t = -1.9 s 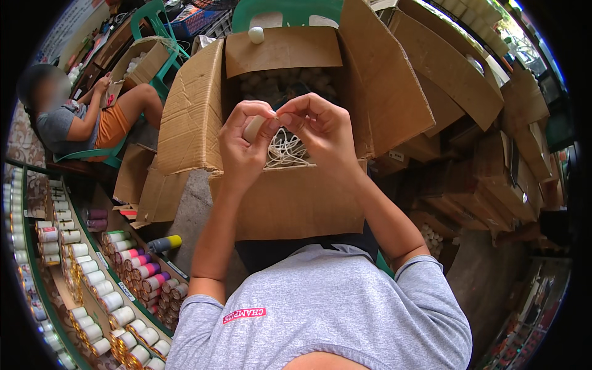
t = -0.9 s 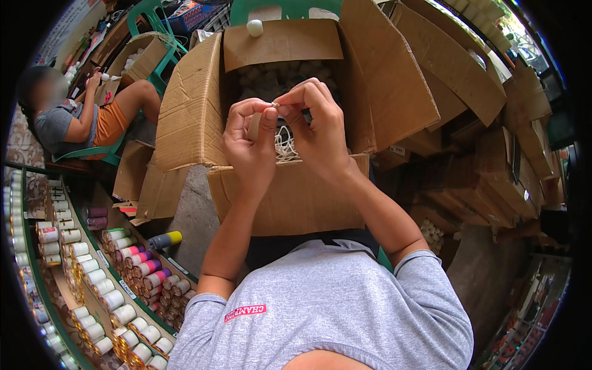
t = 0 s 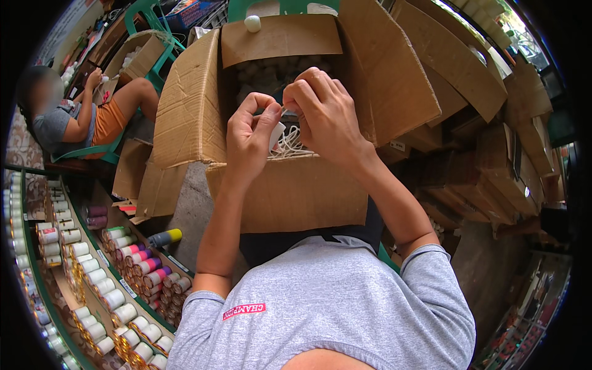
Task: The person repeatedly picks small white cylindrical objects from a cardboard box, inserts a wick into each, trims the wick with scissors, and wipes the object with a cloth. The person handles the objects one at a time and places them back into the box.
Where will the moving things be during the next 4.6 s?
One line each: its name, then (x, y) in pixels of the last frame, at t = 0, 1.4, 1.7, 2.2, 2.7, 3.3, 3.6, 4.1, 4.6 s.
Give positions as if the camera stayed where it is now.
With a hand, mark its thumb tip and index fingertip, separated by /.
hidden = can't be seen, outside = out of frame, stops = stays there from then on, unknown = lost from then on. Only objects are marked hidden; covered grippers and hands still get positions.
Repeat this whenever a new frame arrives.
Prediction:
small white candle: (275, 135) (225, 98) (260, 103) (268, 124) (269, 133) (188, 82) (202, 88) (346, 195) hidden
blue-handled scissors: hidden (323, 132) (365, 60) (339, 84) (316, 93) (272, 147) (256, 136) (375, 158) (425, 242)
white wick string: (290, 143) (251, 148) (266, 146) (288, 147) (288, 151) (279, 123) (289, 124) (293, 114) (297, 101)
left hand: (275, 103)/(278, 111) (224, 106)/(226, 85) (259, 109)/(262, 95) (273, 131)/(270, 109) (273, 130)/(272, 118) (181, 89)/(200, 68) (191, 98)/(213, 71) (324, 178)/(327, 134) (219, 23)/(225, 19)
right hand: (301, 108)/(295, 101) (313, 129)/(323, 107) (346, 53)/(343, 55) (301, 96)/(315, 84) (291, 109)/(304, 105) (284, 142)/(268, 160) (270, 107)/(255, 148) (351, 214)/(352, 173) (431, 229)/(427, 231)

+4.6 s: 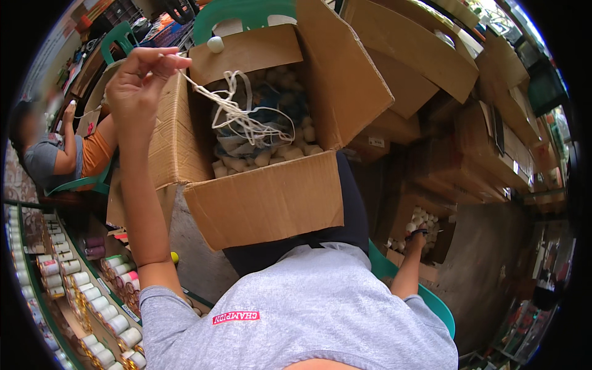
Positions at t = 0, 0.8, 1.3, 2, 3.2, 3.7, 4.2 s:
small white candle: hidden hidden hidden hidden (226, 86) (235, 102) (255, 84)
blue-handled scissors: (418, 233) (280, 96) hidden hidden hidden hidden hidden
white wick string: (242, 116) (199, 133) (228, 148) stops
blue and grey cloth: (254, 116) (254, 116) (254, 116) (240, 96) (232, 101) (235, 96) (246, 96)
left hand: (169, 56)/(174, 51) (134, 68)/(139, 64) (223, 112)/(223, 106) (229, 89)/(227, 94) (204, 78)/(225, 83) (225, 88)/(237, 102) (254, 95)/(243, 101)
right hand: (423, 219)/(418, 222) (271, 110)/(295, 99) (271, 107)/(280, 104) (253, 89)/(250, 88) (250, 79)/(242, 82) (245, 85)/(241, 79) (266, 74)/(256, 77)

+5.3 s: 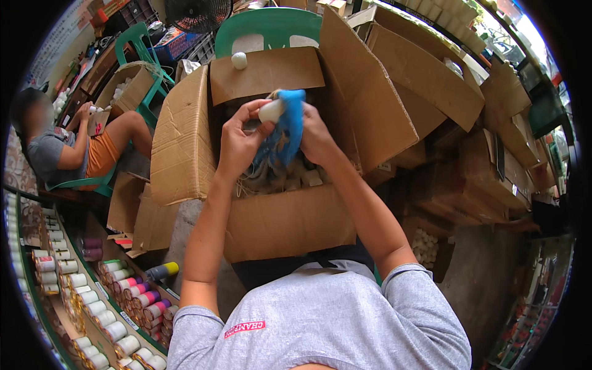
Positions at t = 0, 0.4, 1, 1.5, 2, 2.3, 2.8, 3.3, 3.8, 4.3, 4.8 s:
small white candle: (271, 111) (229, 110) (215, 109) (233, 105) (232, 107) (234, 106) (234, 107) (236, 107) (245, 107) (257, 115) (257, 123)
white wick string: (244, 187) (244, 187) (268, 178) (275, 170) (279, 169) (283, 168) (286, 168) (285, 168) (282, 170) (285, 167) (283, 160)
blue and grey cloth: (285, 128) (281, 118) (254, 149) stops
left hand: (275, 124)/(270, 103) (213, 106)/(238, 117) (202, 108)/(227, 104) (214, 103)/(239, 106) (217, 104)/(236, 105) (219, 103)/(236, 104) (218, 102)/(236, 105) (221, 103)/(236, 105) (232, 103)/(247, 104) (267, 120)/(260, 99) (258, 120)/(257, 113)
right hand: (285, 104)/(274, 103) (297, 92)/(295, 81) (268, 135)/(268, 133) (268, 110)/(274, 108) (272, 112)/(277, 109) (273, 116)/(277, 114) (277, 114)/(280, 109) (274, 116)/(277, 112) (266, 113)/(267, 110) (273, 120)/(272, 109) (282, 92)/(286, 98)

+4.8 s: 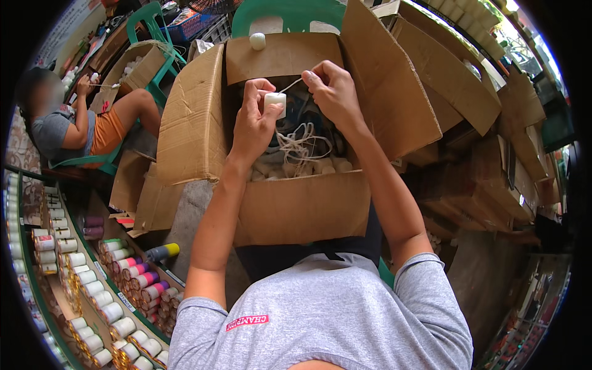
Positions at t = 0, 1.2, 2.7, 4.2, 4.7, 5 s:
small white candle: (275, 105) (279, 113) (284, 121) (246, 80) (258, 82) (270, 85)
white wick string: (300, 145) (286, 156) (285, 161) (298, 158) (298, 155) (299, 148)
left hand: (277, 102)/(276, 94) (281, 95)/(277, 98) (282, 99)/(279, 104) (229, 80)/(249, 73) (250, 81)/(259, 77) (270, 88)/(272, 76)
right hand: (303, 75)/(306, 82) (285, 101)/(290, 99) (299, 103)/(303, 103) (258, 110)/(264, 106) (276, 98)/(279, 91) (283, 96)/(292, 86)

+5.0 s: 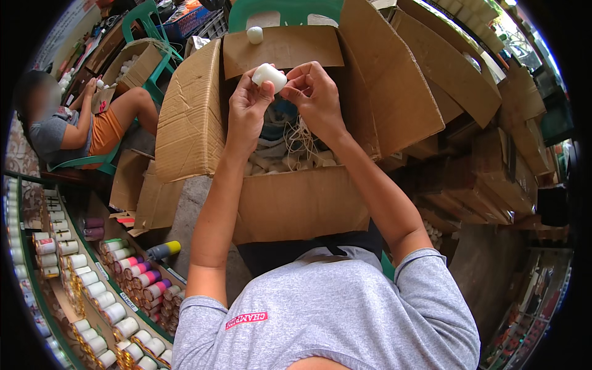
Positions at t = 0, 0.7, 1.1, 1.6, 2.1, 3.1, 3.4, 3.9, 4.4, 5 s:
small white candle: (269, 78) (264, 77) (268, 78) (274, 83) (264, 101) (249, 108) (246, 107) (255, 109) (239, 107) (232, 95)
blue-handled scissors: hidden hidden hidden hidden hidden hidden hidden hidden (328, 120) (297, 105)
white wick string: (300, 141) (300, 144) (299, 145) (298, 143) (303, 138) (282, 138) (280, 139) (287, 137) (260, 149) (268, 153)
blue and grey cloth: (276, 132) (276, 132) (276, 132) (276, 132) (276, 132) (276, 132) (276, 132) (276, 132) (291, 123) (295, 146)
left hand: (269, 81)/(271, 68) (257, 75)/(261, 69) (260, 77)/(262, 70) (284, 92)/(267, 68) (275, 85)/(276, 85) (249, 78)/(253, 77) (251, 82)/(250, 78) (258, 83)/(261, 75) (238, 81)/(231, 76) (257, 89)/(243, 84)
right hand: (283, 89)/(292, 79) (286, 88)/(288, 86) (287, 88)/(288, 88) (296, 91)/(290, 90) (304, 88)/(299, 92) (324, 134)/(328, 133) (319, 133)/(323, 134) (305, 120)/(310, 122) (319, 127)/(325, 114) (301, 132)/(316, 106)

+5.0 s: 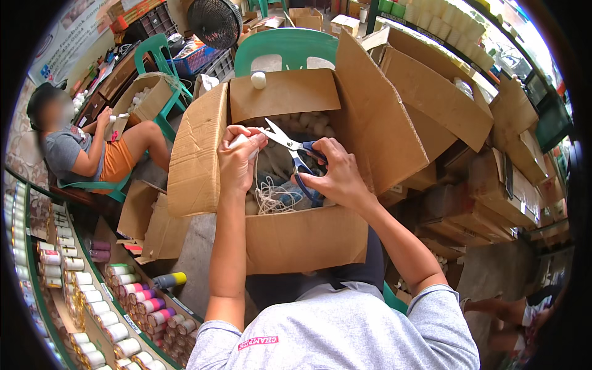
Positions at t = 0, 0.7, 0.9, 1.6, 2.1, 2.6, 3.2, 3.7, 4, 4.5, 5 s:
small white candle: (238, 142) (259, 154) (259, 153) (247, 142) (247, 141) (248, 140) (248, 141) (257, 140) (256, 137) (263, 134) (262, 133)
left hand: (260, 136)/(248, 131) (263, 131)/(264, 129) (260, 129)/(260, 129) (232, 125)/(240, 129) (234, 123)/(241, 127) (235, 123)/(243, 125) (237, 123)/(245, 126) (245, 124)/(251, 125) (250, 127)/(248, 122) (265, 129)/(256, 119) (266, 129)/(256, 121)
right hand: (300, 175)/(314, 151) (276, 158)/(280, 148) (269, 149)/(270, 147) (282, 159)/(288, 156) (282, 156)/(286, 154) (274, 161)/(276, 155) (267, 151)/(274, 153) (270, 150)/(274, 148) (279, 147)/(280, 144) (284, 148)/(287, 143) (279, 144)/(288, 139)

